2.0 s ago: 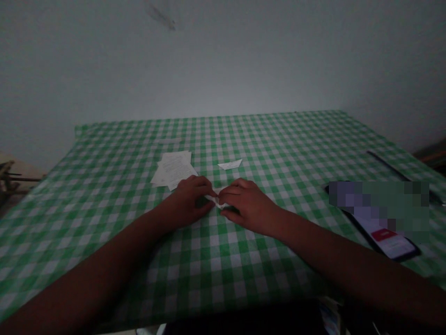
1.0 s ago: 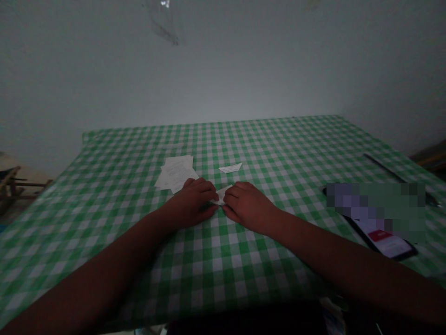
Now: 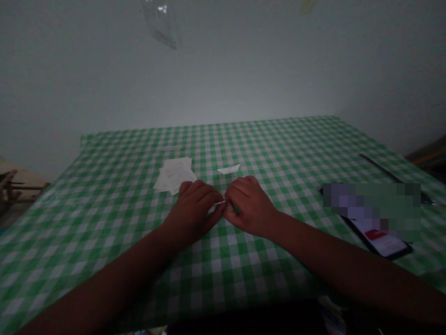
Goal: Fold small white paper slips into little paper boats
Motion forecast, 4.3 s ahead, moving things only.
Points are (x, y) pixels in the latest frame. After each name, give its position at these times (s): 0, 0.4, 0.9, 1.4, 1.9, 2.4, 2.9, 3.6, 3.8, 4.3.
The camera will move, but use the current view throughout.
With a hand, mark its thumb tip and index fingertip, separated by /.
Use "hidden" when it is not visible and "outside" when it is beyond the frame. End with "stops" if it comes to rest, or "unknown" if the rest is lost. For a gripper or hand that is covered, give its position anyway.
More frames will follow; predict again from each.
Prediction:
folded white paper slip: (222, 201) (225, 196) (226, 195) (223, 187) (223, 195) (224, 198) (226, 193) (223, 193) (230, 202) (231, 207)
left hand: (223, 203)/(221, 206) (219, 205)/(221, 207) (218, 203)/(217, 206) (213, 198)/(214, 201) (221, 203)/(221, 205) (221, 204)/(222, 205) (214, 201)/(216, 201) (213, 203)/(217, 201) (218, 212)/(223, 214) (218, 220)/(233, 213)
right hand: (228, 202)/(228, 205) (235, 196)/(231, 198) (238, 194)/(232, 193) (246, 182)/(244, 185) (229, 200)/(226, 202) (229, 202)/(226, 202) (249, 179)/(247, 181) (254, 176)/(252, 178) (251, 181)/(245, 182) (239, 210)/(236, 211)

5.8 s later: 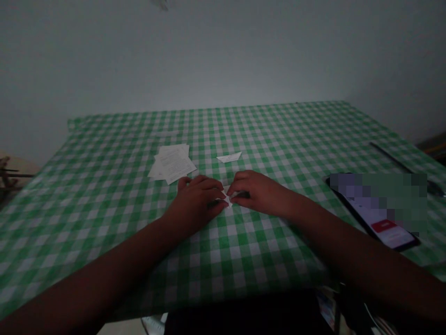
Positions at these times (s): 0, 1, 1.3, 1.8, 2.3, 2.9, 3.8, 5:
folded white paper slip: (228, 197) (227, 198) (228, 198) (228, 197) (229, 193) (231, 194) (230, 208) (224, 207)
left hand: (225, 205)/(226, 200) (222, 201)/(224, 203) (221, 202)/(225, 201) (224, 205)/(225, 201) (224, 205)/(224, 201) (222, 204)/(230, 196) (213, 208)/(227, 212) (216, 214)/(226, 206)
right hand: (233, 201)/(229, 200) (227, 201)/(228, 197) (229, 206)/(228, 195) (232, 199)/(227, 197) (232, 199)/(231, 190) (241, 177)/(237, 179) (243, 195)/(225, 203) (234, 212)/(227, 207)

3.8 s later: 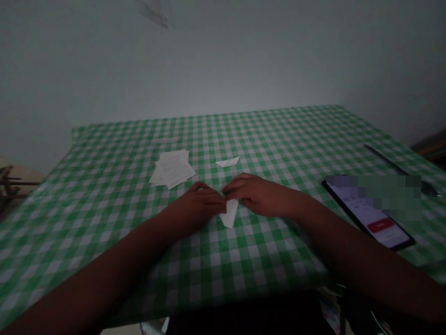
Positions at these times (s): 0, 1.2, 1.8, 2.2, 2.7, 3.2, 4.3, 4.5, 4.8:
folded white paper slip: (229, 211) (223, 211) (223, 211) (223, 208) (224, 205) (223, 202) (221, 191) stops
left hand: (213, 212)/(226, 216) (216, 218)/(225, 209) (216, 217)/(224, 210) (216, 211)/(224, 210) (217, 204)/(224, 201) (216, 200)/(224, 197) (217, 194)/(221, 191) stops
right hand: (241, 199)/(225, 207) (233, 215)/(227, 211) (230, 220)/(222, 211) (227, 213)/(225, 211) (227, 203)/(229, 203) (227, 197)/(229, 197) (227, 206)/(220, 199) (226, 212)/(219, 196) (226, 213)/(221, 195)

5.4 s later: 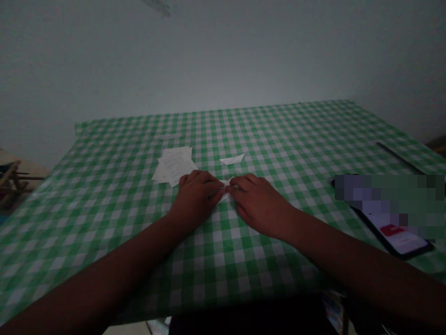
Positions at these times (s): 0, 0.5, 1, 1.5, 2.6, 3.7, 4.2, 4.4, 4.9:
folded white paper slip: (226, 189) (225, 190) (224, 190) (226, 189) (229, 189) (228, 188) (228, 193) (229, 192) (226, 199)
left hand: (223, 191)/(223, 187) (215, 195)/(224, 187) (213, 196)/(224, 188) (214, 197)/(225, 187) (222, 192)/(221, 191) (220, 193)/(225, 183) (219, 193)/(223, 189) (216, 193)/(222, 191) (212, 195)/(220, 199)
right hand: (238, 199)/(228, 190) (243, 194)/(234, 182) (234, 201)/(223, 185) (242, 194)/(232, 184) (239, 188)/(240, 189) (236, 183)/(238, 182) (237, 193)/(232, 189) (231, 202)/(226, 189) (234, 202)/(227, 204)

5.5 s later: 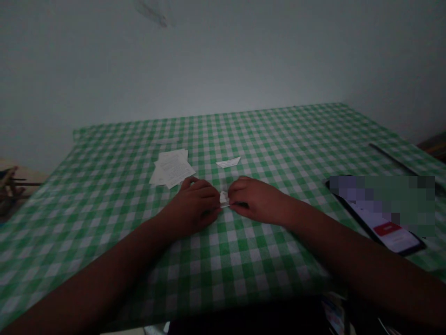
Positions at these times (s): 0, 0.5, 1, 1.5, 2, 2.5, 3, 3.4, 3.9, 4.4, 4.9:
left hand: (219, 209)/(218, 210) (220, 205)/(222, 200) (220, 203)/(225, 201) (222, 208)/(225, 202) (218, 202)/(221, 199) (214, 209)/(222, 204) (210, 212)/(220, 208) (211, 209)/(215, 211) (207, 211)/(215, 208) (206, 210)/(207, 210) (213, 204)/(217, 204)
right hand: (230, 207)/(230, 210) (229, 200)/(234, 205) (229, 199)/(235, 200) (230, 199)/(235, 197) (233, 201)/(221, 202) (235, 205)/(222, 203) (239, 203)/(224, 200) (252, 196)/(238, 197) (254, 194)/(241, 197) (243, 198)/(240, 198) (226, 202)/(226, 201)

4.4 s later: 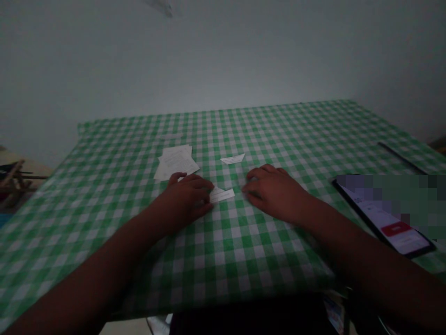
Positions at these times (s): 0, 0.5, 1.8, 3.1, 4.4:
folded white paper slip: (220, 195) (223, 191) (226, 191) (224, 194) (221, 185)
left hand: (210, 206)/(210, 206) (217, 200)/(220, 200) (224, 198)/(222, 190) (218, 197)/(216, 202) (201, 183)/(202, 185)
right hand: (247, 195)/(244, 195) (230, 199)/(229, 198) (243, 185)/(241, 187) (228, 198)/(231, 201) (237, 185)/(236, 189)

